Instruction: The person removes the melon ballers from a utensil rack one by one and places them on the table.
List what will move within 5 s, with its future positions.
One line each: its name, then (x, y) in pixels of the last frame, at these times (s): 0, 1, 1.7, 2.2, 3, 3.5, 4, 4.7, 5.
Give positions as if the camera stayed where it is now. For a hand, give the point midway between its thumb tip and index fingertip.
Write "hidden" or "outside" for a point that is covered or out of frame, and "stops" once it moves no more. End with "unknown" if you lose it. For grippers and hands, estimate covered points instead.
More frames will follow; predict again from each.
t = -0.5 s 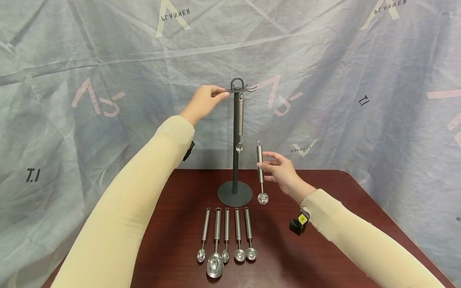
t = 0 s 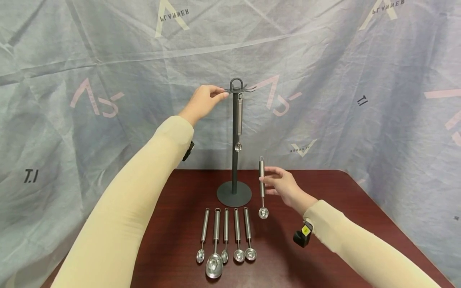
steel melon baller with round scoop: (262, 188) (260, 217) (258, 231) stops
right hand: (264, 173) (260, 201) (259, 218) (258, 220) (258, 222) (262, 219) (264, 206) (259, 171) (257, 156)

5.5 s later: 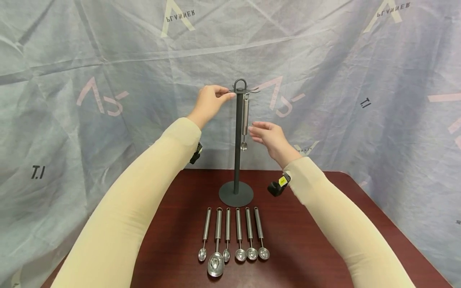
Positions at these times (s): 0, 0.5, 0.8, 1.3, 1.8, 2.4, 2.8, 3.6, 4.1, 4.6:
steel melon baller with small fluted scoop: (245, 122) (246, 123) (247, 123) (255, 128) (266, 142) (274, 170) (276, 191) (273, 228) (270, 233) (269, 233)
right hand: (254, 125) (246, 119) (248, 119) (256, 123) (267, 137) (275, 165) (277, 185) (275, 221) (271, 226) (271, 227)

